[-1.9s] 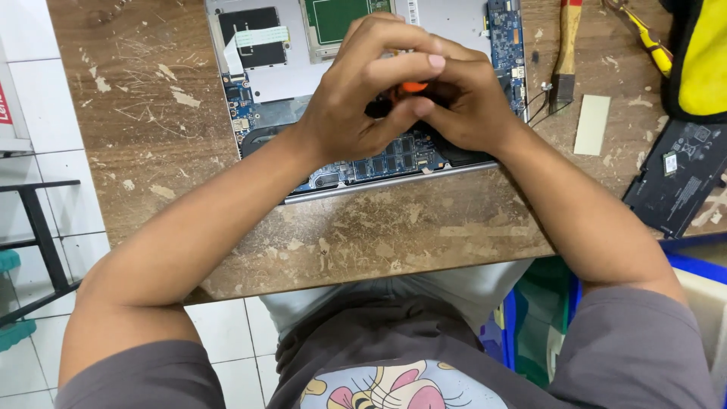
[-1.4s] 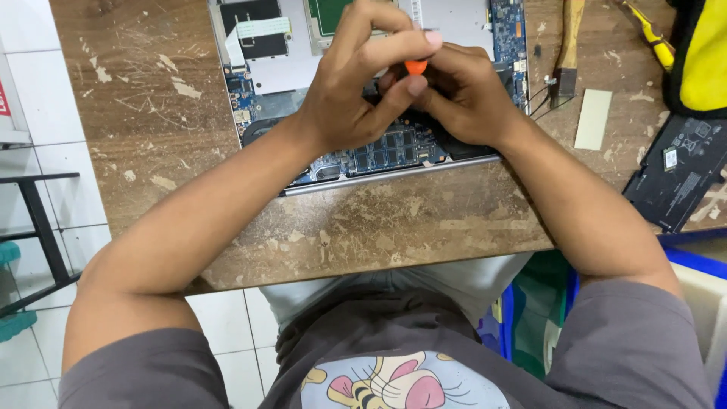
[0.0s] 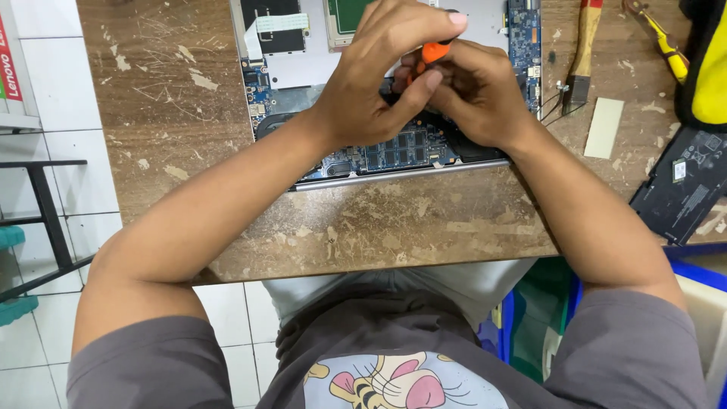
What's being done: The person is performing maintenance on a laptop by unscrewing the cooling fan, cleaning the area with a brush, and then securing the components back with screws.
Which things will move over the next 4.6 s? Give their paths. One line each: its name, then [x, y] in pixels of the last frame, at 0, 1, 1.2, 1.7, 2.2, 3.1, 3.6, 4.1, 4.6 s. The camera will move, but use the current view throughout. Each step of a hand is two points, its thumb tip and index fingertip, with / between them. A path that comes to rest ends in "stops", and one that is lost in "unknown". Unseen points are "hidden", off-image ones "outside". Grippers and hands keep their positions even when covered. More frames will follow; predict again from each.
left hand: [437, 72]/[455, 30] [432, 66]/[450, 29] [441, 72]/[440, 30] [435, 64]/[427, 23] [435, 71]/[442, 28] [444, 75]/[442, 35] [445, 71]/[449, 32] [431, 62]/[451, 21] [434, 67]/[447, 16]

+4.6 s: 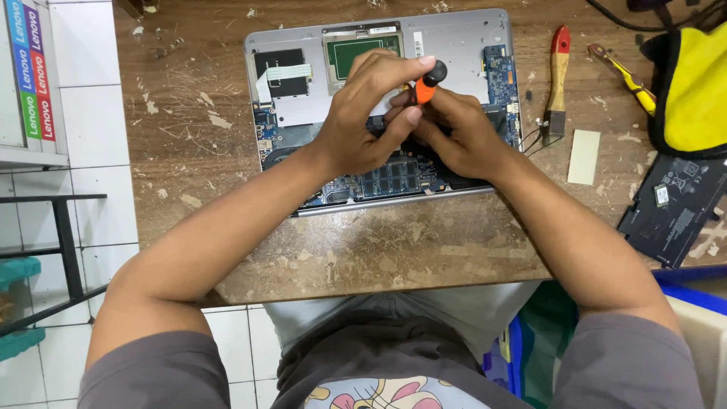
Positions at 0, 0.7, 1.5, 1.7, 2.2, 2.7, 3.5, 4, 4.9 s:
left hand: [416, 107]/[424, 66] [425, 103]/[424, 80] [435, 122]/[422, 81] [421, 109]/[436, 77] [419, 113]/[419, 107] [415, 110]/[416, 99] [423, 116]/[427, 91] [417, 109]/[431, 85] [416, 109]/[428, 91]

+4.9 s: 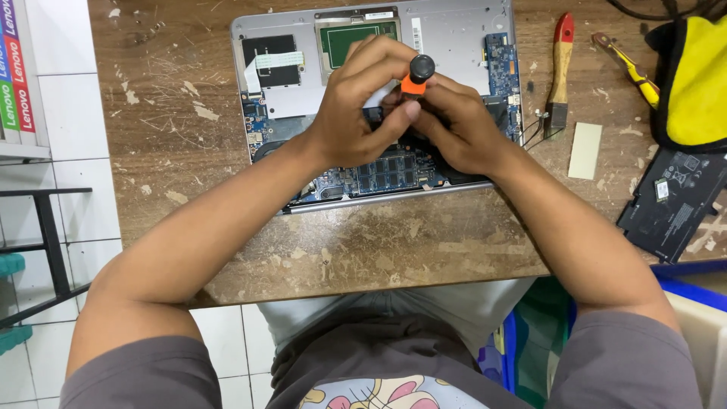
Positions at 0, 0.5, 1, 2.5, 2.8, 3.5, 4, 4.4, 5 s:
orange and black screwdriver: [413, 84] [424, 81] [416, 76] [405, 70] [403, 69] [413, 68] [412, 85] [411, 93] [402, 93]
left hand: [416, 101]/[429, 82] [419, 93]/[423, 39] [420, 92]/[414, 47] [415, 85]/[399, 24] [411, 86]/[409, 33] [408, 84]/[414, 41] [405, 94]/[422, 69] [407, 104]/[421, 82] [413, 109]/[411, 76]
right hand: [407, 113]/[392, 98] [408, 114]/[391, 95] [521, 37]/[494, 5] unknown

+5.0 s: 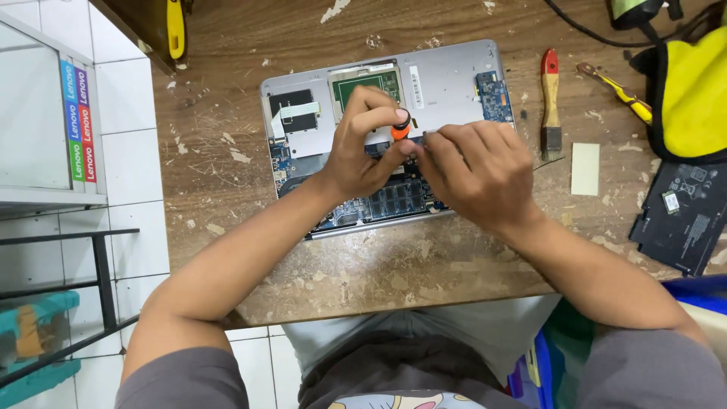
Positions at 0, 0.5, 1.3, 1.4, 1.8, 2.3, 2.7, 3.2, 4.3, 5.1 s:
orange and black screwdriver: [400, 131] [403, 136] [414, 128] [416, 128] [420, 132] [413, 127] [400, 129] [399, 129] [414, 126] [410, 127]
left hand: [411, 142]/[407, 116] [412, 148]/[408, 124] [423, 139]/[423, 110] [423, 141]/[424, 110] [428, 142]/[430, 112] [428, 141]/[420, 115] [403, 145]/[411, 117] [400, 138]/[410, 115] [383, 136]/[420, 104] [415, 135]/[412, 113]
right hand: [424, 143]/[430, 143] [412, 159]/[425, 162] [405, 152]/[412, 144] [410, 149]/[413, 139] [404, 145]/[410, 144] [450, 112]/[442, 113] [421, 51]/[434, 51] [403, 53]/[404, 52] [402, 136]/[416, 127] [401, 139]/[411, 130]

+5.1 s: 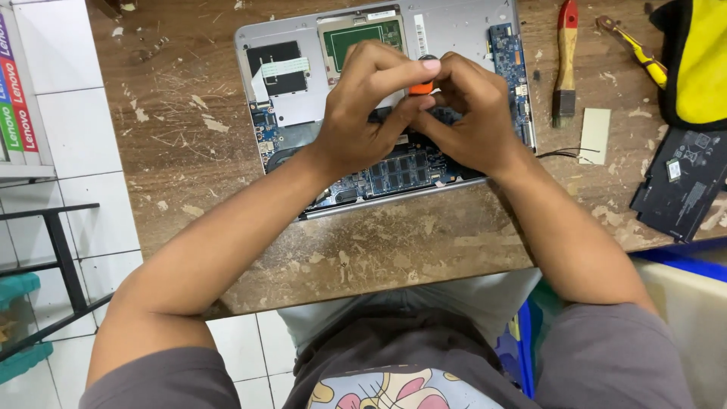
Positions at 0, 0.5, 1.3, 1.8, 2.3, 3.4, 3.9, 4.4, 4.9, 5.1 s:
left hand: [429, 98]/[431, 70] [429, 102]/[428, 72] [411, 97]/[426, 74] [407, 96]/[428, 73] [413, 98]/[432, 73] [430, 106]/[442, 68] [428, 107]/[440, 70] [422, 99]/[432, 73] stops
right hand: [405, 102]/[419, 91] [407, 104]/[416, 97] [410, 110]/[402, 104] [413, 103]/[405, 92] [409, 106]/[406, 91] [410, 104]/[412, 102] [408, 106]/[410, 103] [411, 111]/[400, 85] [411, 108]/[408, 89] [406, 112]/[398, 83]

